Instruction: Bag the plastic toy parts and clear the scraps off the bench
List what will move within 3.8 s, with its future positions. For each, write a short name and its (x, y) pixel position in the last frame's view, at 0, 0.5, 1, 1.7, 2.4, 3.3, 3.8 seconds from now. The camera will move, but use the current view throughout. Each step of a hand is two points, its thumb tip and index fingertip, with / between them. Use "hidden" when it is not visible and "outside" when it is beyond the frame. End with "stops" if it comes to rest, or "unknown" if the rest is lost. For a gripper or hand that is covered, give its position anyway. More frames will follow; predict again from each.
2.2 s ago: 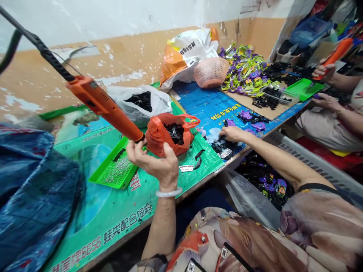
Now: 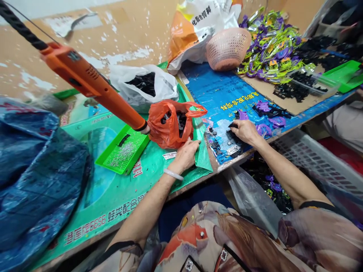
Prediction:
green printed plastic sheet: (122, 180) (121, 181) (122, 178) (138, 165) stops
handful of black plastic toy parts: (277, 113) (277, 113) (277, 113) (277, 113) (277, 113) (274, 106) (271, 102)
left hand: (199, 153)/(202, 152) (199, 153)/(202, 151) (197, 152)/(200, 152) (233, 155)/(228, 152) (229, 120)/(231, 123) (237, 119)/(240, 116) (236, 119)/(239, 119)
right hand: (232, 127)/(232, 127) (213, 145)/(212, 145) (209, 129)/(207, 127) (262, 133)/(263, 129) (251, 111)/(250, 110) (272, 114)/(274, 110) (270, 108)/(270, 103)

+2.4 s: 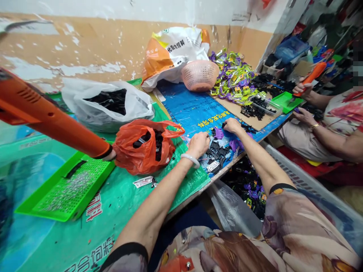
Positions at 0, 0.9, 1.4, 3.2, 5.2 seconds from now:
red plastic bag: (145, 147) (145, 147) (145, 147) (145, 147) (156, 148)
small black plastic piece: hidden (218, 134) (216, 134) (207, 133) hidden
left hand: (207, 139)/(209, 141) (215, 137)/(217, 133) (213, 137)/(216, 136) (205, 138)/(208, 136) (125, 149)/(129, 144)
right hand: (226, 129)/(225, 128) (243, 131)/(244, 128) (240, 126)/(240, 122) (237, 130)/(239, 126) (174, 127)/(177, 124)

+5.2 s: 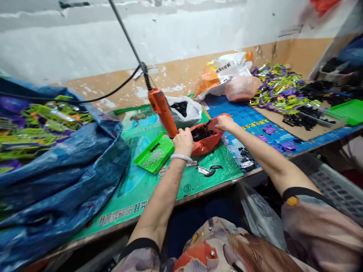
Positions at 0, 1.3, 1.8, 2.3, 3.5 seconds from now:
red plastic bag: (203, 139) (226, 139) (216, 120) (211, 109) (205, 109)
left hand: (187, 135)/(188, 133) (254, 118)/(258, 113) (205, 168)/(205, 165) (154, 179)/(152, 172) (159, 145)/(160, 143)

